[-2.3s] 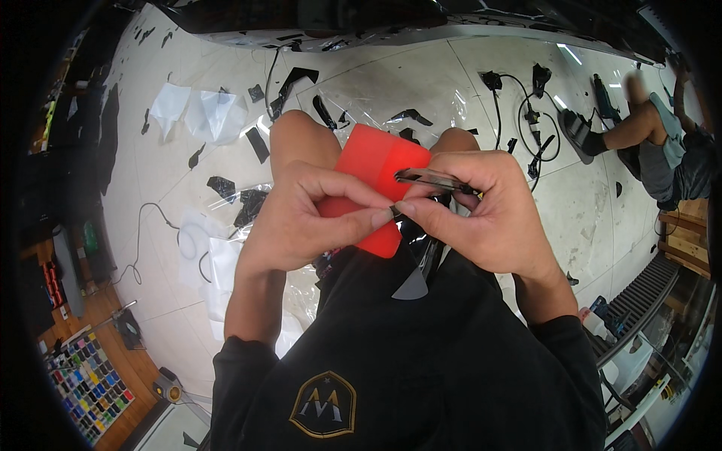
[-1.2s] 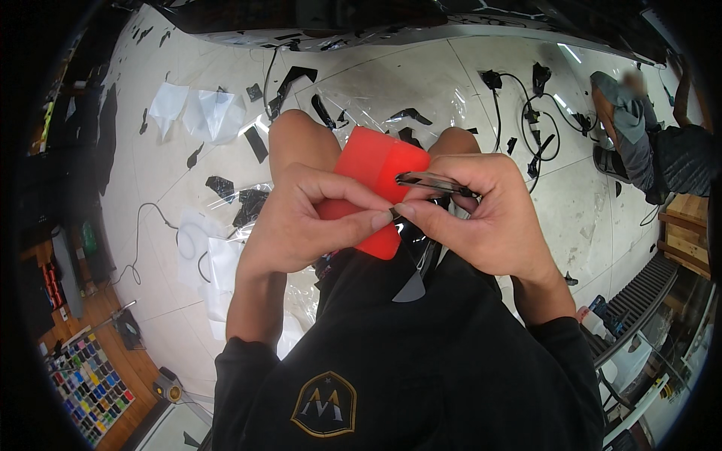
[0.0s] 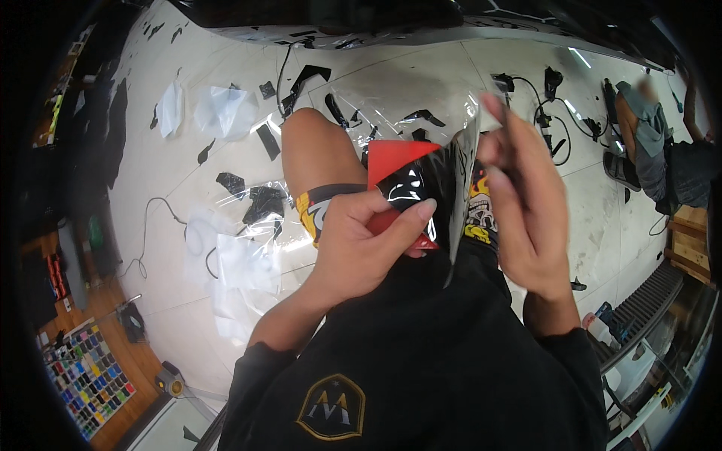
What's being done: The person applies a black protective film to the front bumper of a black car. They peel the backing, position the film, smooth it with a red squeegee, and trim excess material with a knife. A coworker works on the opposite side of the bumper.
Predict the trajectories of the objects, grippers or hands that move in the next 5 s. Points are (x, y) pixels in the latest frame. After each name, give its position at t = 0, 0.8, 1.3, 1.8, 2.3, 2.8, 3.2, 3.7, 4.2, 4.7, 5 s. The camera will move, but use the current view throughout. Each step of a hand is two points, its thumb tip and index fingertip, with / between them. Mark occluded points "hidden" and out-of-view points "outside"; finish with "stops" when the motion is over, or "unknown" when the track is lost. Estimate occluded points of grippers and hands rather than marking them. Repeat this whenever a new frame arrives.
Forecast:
red squeegee: (391, 169) (355, 143) (372, 143) (401, 147) (402, 140) (407, 149) (392, 129) (395, 155) (400, 180) (395, 181) (392, 179)
utility knife: (504, 135) (499, 139) (450, 115) (434, 163) (428, 155) (482, 129) (453, 133) (438, 166) (437, 189) (429, 197) (425, 198)
black protective film piece: (431, 194) (395, 196) (408, 203) (429, 204) (437, 205) (432, 207) (430, 191) (443, 235) (443, 244) stops
left hand: (430, 209)/(431, 215) (381, 189)/(368, 204) (400, 189)/(409, 197) (416, 186)/(433, 188) (412, 192)/(422, 199) (414, 190)/(426, 202) (429, 172)/(436, 174) (392, 179)/(403, 187) (395, 211)/(403, 211) (390, 229)/(397, 220) (392, 235)/(397, 222)
right hand: (496, 172)/(492, 100) (493, 180)/(484, 135) (451, 157)/(439, 107) (465, 188)/(469, 149) (465, 167)/(466, 139) (481, 142)/(490, 122) (440, 169)/(440, 146) (432, 198)/(435, 189) (430, 217)/(427, 203) (427, 222)/(424, 208) (423, 223)/(421, 209)

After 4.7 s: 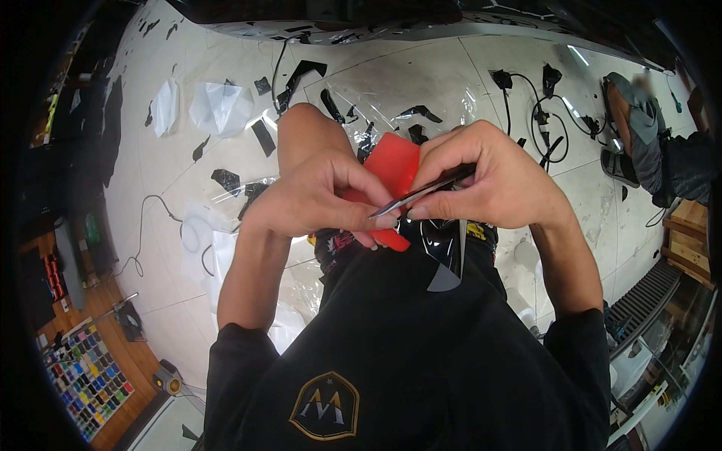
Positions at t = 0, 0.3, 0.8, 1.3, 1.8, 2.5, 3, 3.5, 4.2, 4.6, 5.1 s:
red squeegee: (389, 175) (387, 173) (384, 171) (385, 169) (382, 170) (380, 168) (379, 167) (385, 176) (394, 180) (403, 194) (405, 194)
utility knife: (424, 191) (420, 192) (417, 194) (419, 193) (419, 192) (419, 185) (417, 185) (441, 166) (455, 191) (453, 225) (462, 245)
black protective film piece: (438, 244) (437, 242) (436, 240) (435, 238) (436, 239) (434, 233) (433, 232) (427, 221) (431, 164) (438, 177) (447, 176)
left hand: (384, 225)/(392, 215) (387, 230)/(392, 217) (381, 228)/(389, 216) (382, 228)/(393, 214) (386, 230)/(392, 219) (380, 226)/(391, 213) (382, 226)/(391, 212) (377, 215)/(393, 209) (412, 211)/(424, 202) (418, 234)/(430, 228) (419, 241)/(428, 233)
right hand: (422, 216)/(420, 203) (419, 217)/(416, 204) (419, 219)/(415, 203) (422, 211)/(417, 199) (418, 218)/(415, 204) (418, 214)/(414, 197) (417, 209)/(412, 196) (413, 192)/(406, 164) (458, 206)/(451, 192) (451, 234)/(449, 223) (456, 246)/(448, 227)

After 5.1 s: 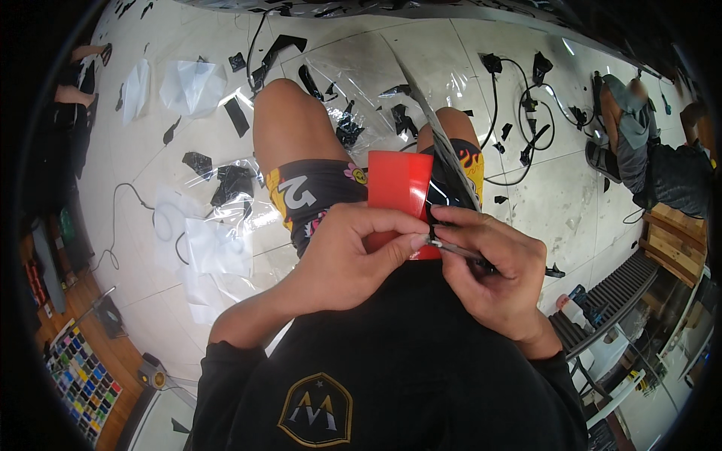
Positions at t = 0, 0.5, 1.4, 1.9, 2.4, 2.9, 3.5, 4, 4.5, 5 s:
red squeegee: (399, 192) (400, 195) (401, 201) (404, 196) (410, 209) (409, 205) (405, 205) (403, 206) (405, 207) (364, 142)
utility knife: (460, 250) (449, 267) (466, 264) (482, 251) (468, 266) (487, 258) (461, 263) (465, 259) (483, 248) (479, 160)
black protective film piece: (447, 175) (448, 179) (449, 187) (456, 193) (450, 195) (455, 191) (453, 192) (451, 192) (451, 192) (423, 141)
left hand: (414, 244)/(423, 234) (420, 241)/(425, 238) (428, 251)/(431, 247) (433, 245)/(436, 238) (432, 263)/(435, 255) (429, 254)/(434, 251) (430, 256)/(435, 252) (428, 257)/(431, 253) (425, 259)/(431, 251) (420, 199)/(405, 177)
right hand: (454, 251)/(446, 231) (442, 264)/(448, 238) (456, 261)/(454, 242) (468, 253)/(467, 237) (458, 271)/(459, 252) (460, 264)/(461, 248) (461, 271)/(461, 249) (461, 268)/(460, 248) (462, 260)/(467, 249) (438, 185)/(431, 182)

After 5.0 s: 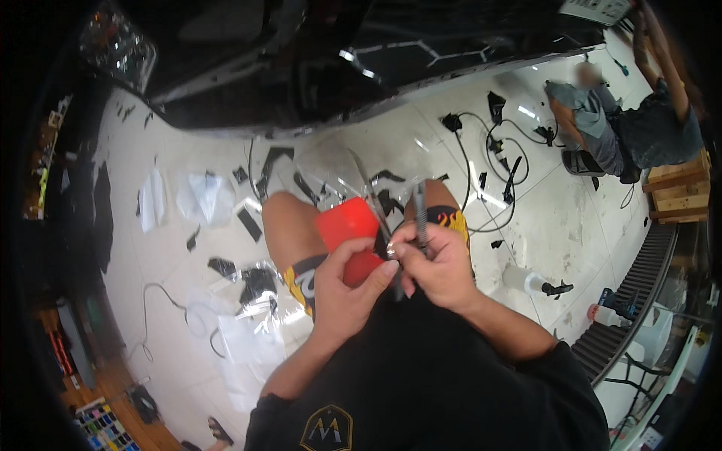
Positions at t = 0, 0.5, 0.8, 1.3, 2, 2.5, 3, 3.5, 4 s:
red squeegee: (350, 231) (317, 216) (195, 230) (49, 272) (390, 227) (581, 275) (448, 409) stops
utility knife: (421, 220) (378, 228) (481, 195) (522, 175) (523, 237) (596, 238) (560, 254) (469, 272) hidden
black protective film piece: (378, 220) (343, 196) (302, 238) (162, 285) (421, 307) (420, 288) (369, 299) (381, 286) (420, 237)
clear plastic liner: hidden hidden (421, 240) (465, 196) (514, 221) (514, 221) (514, 221) (514, 221) hidden
left hand: (387, 262)/(375, 249) (363, 252)/(349, 251) (213, 261)/(217, 257) unknown
right hand: (395, 248)/(390, 247) (366, 256)/(375, 249) (470, 192)/(472, 189) (511, 188)/(516, 188) (495, 254)/(490, 222) (593, 260)/(595, 261) (550, 282)/(518, 273) (465, 284)/(471, 278) (433, 245)/(444, 210)

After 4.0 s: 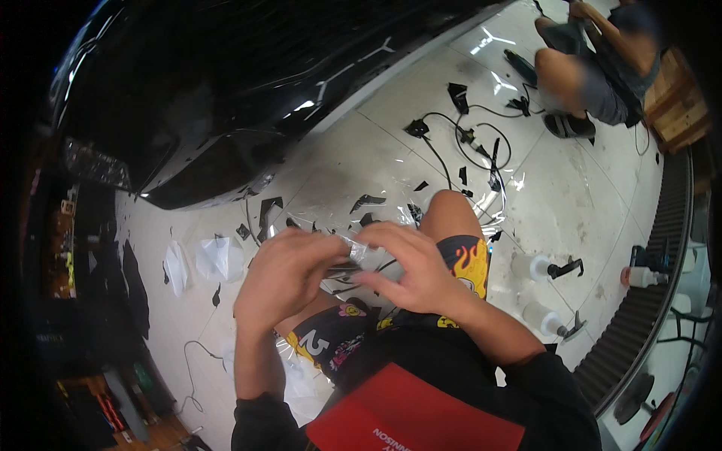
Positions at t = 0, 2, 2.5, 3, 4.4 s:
black protective film piece: (344, 271) (300, 308) stops
left hand: (328, 255)/(335, 247) (315, 320)/(305, 306) (313, 322)/(303, 307) (314, 322)/(305, 307) (312, 327)/(298, 315)
right hand: (365, 274)/(365, 236) (327, 300)/(329, 309) unknown

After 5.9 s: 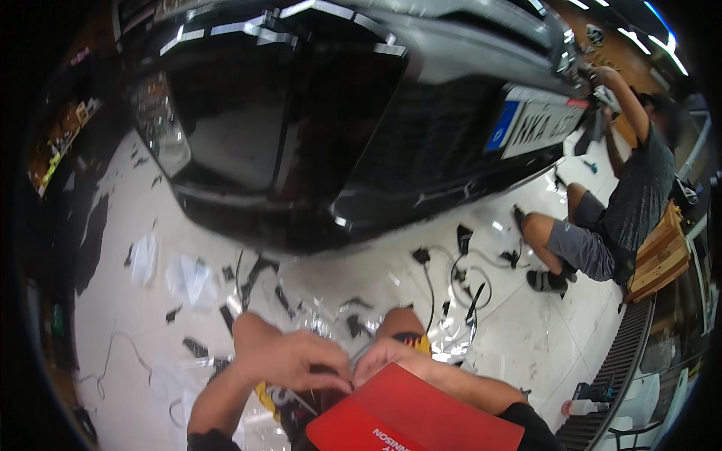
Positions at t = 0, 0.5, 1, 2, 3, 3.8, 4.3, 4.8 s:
black protective film piece: (322, 395) (323, 402) (328, 373) (355, 355) (197, 318) (162, 295) hidden hidden
white backing sheet: hidden hidden hidden hidden hidden (305, 319) (323, 300) (332, 305)
left hand: (344, 388)/(347, 382) (338, 389)/(341, 382) (345, 375)/(344, 357) (342, 361)/(344, 356) (126, 322)/(135, 297) (58, 302)/(62, 271) (71, 246)/(77, 234) (65, 231)/(71, 221)
right hand: (365, 380)/(355, 385) (356, 382)/(348, 387) (359, 372)/(354, 378) (358, 359)/(350, 358) (319, 329)/(320, 321) (366, 310)/(360, 314) (354, 305)/(360, 299) (506, 376)/(527, 376)

